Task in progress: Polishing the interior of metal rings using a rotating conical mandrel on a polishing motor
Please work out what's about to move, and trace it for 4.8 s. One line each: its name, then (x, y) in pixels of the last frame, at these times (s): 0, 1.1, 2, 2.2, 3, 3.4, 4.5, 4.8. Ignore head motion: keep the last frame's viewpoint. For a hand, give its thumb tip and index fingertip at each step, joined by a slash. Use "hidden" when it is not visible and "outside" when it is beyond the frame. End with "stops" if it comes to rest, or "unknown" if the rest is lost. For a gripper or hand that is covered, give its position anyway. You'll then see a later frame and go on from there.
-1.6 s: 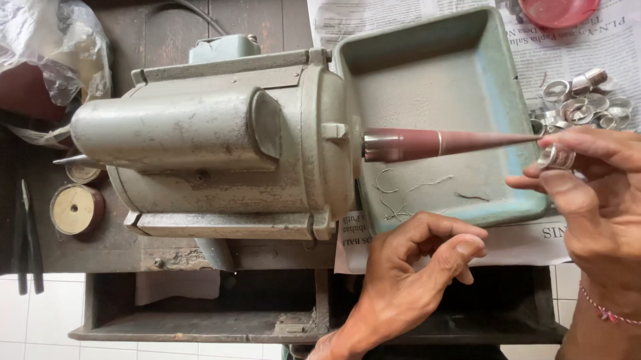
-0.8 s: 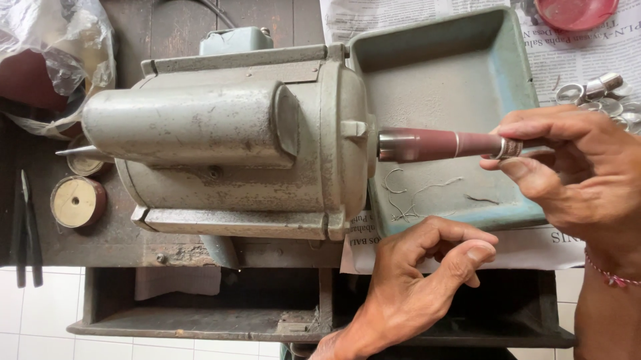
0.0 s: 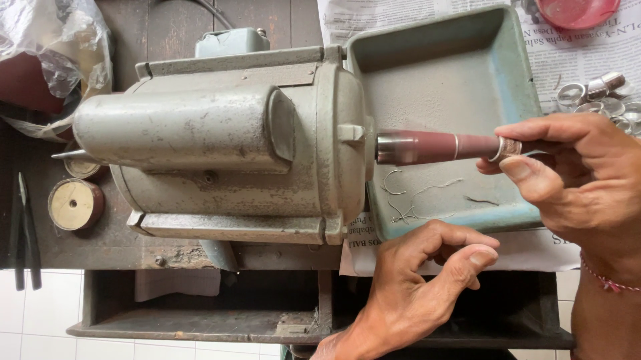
wide silver metal ring: (507, 149) (535, 152) stops
left hand: (486, 250)/(491, 250) (488, 250)/(493, 250) (491, 253)/(493, 250) (491, 253)/(497, 248) (494, 258)/(498, 248) (499, 261)/(500, 251) (505, 264)/(508, 254) (504, 266)/(508, 255)
right hand: (503, 154)/(498, 136) (535, 157)/(558, 142) (534, 161)/(543, 140) (528, 161)/(546, 137) (546, 159)/(538, 140) (542, 160)/(545, 140) (532, 165)/(551, 149) (531, 167)/(549, 153)

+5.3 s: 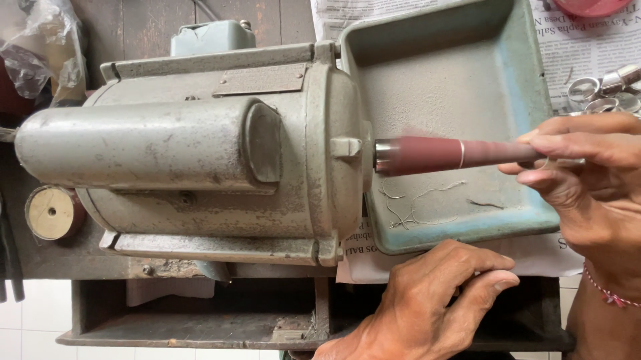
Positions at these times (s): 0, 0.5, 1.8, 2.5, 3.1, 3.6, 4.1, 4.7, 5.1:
wide silver metal ring: (534, 156) (526, 154) (526, 152) (535, 158) (550, 152) (553, 154) (549, 150) (546, 154) (542, 155)
right hand: (533, 172)/(542, 144) (518, 169)/(539, 153) (510, 165)/(537, 155) (530, 174)/(540, 140) (534, 166)/(563, 132) (545, 167)/(565, 133) (542, 164)/(566, 128) (529, 171)/(573, 148) (531, 170)/(557, 144)

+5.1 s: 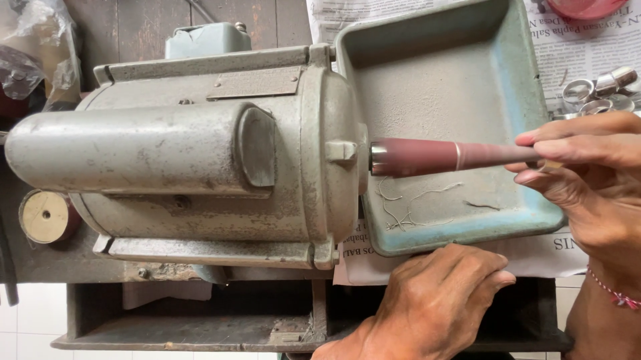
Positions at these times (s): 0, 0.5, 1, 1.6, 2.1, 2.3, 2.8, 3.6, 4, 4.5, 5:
wide silver metal ring: (536, 158) (541, 156) (536, 157) (545, 156) (546, 157) (539, 156) (530, 156) (535, 161) (586, 210) (497, 251) (480, 261)
left hand: (507, 274)/(501, 265) (507, 274)/(501, 265) (508, 273)/(503, 264) (505, 272)/(501, 262) (506, 274)/(500, 263) (507, 274)/(501, 263) (506, 274)/(501, 266) (507, 274)/(501, 261) (509, 287)/(510, 262) (490, 282)/(482, 248) (469, 257)/(470, 249)
right hand: (525, 173)/(551, 148) (518, 171)/(565, 154) (508, 160)/(553, 158) (535, 174)/(548, 156) (522, 167)/(531, 171) (517, 166)/(542, 164) (504, 163)/(538, 160) (501, 169)/(547, 152) (577, 242)/(550, 223) (490, 278)/(516, 246) (482, 286)/(488, 249)

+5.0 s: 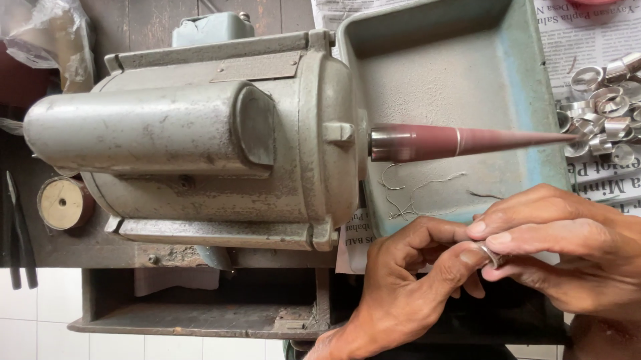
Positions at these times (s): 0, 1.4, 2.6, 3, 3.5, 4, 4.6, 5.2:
wide silver metal ring: (490, 253) (583, 156) (549, 150) (541, 155) (604, 135) (593, 132) (581, 131) (527, 146)
left hand: (478, 249)/(479, 241) (487, 253)/(497, 246) (492, 260)/(502, 250) (494, 262)/(504, 252) (496, 260)/(505, 253) (505, 264)/(516, 252) (519, 264)/(526, 254) (515, 264)/(515, 253)
right hand: (491, 278)/(498, 241) (569, 169)/(594, 143) (528, 163)/(557, 136) (521, 172)/(550, 142) (564, 149)/(632, 118) (571, 145)/(589, 112) (584, 145)/(598, 119) (518, 164)/(540, 132)

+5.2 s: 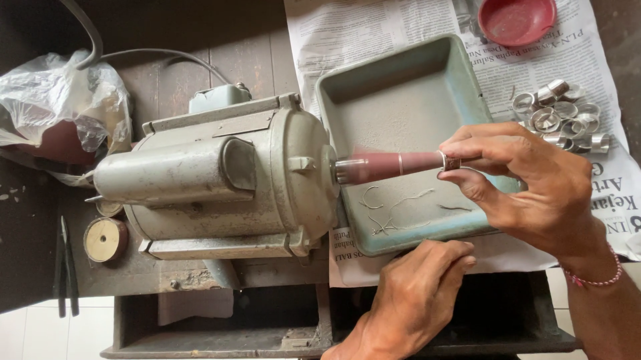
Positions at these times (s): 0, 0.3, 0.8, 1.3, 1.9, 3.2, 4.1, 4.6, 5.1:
wide silver metal ring: (449, 161) (439, 159) (435, 161) (450, 158) (443, 160) (443, 158) (456, 162) (459, 156) (468, 154)
right hand: (446, 176)/(454, 150) (433, 174)/(440, 145) (434, 159)/(440, 155) (443, 166)/(451, 140) (444, 173)/(443, 153) (439, 162)/(435, 153) (447, 167)/(453, 145) (453, 164)/(448, 140) (461, 169)/(458, 137)

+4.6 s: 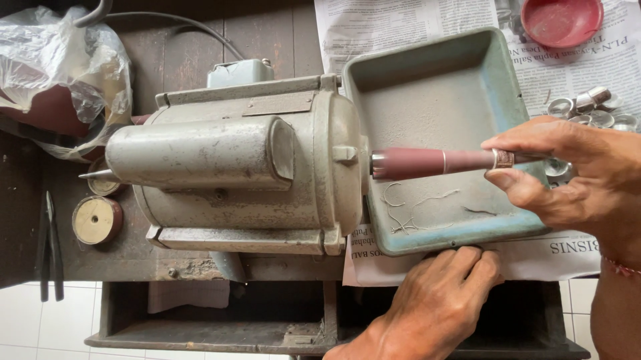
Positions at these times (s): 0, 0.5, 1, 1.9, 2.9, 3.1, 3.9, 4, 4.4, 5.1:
right hand: (493, 166)/(492, 141) (502, 173)/(503, 139) (506, 158)/(481, 153) (499, 172)/(507, 141) (512, 161)/(515, 140) (508, 159)/(516, 138) (497, 173)/(517, 156) (493, 172)/(519, 157) (496, 164)/(523, 158) (499, 153)/(503, 158)

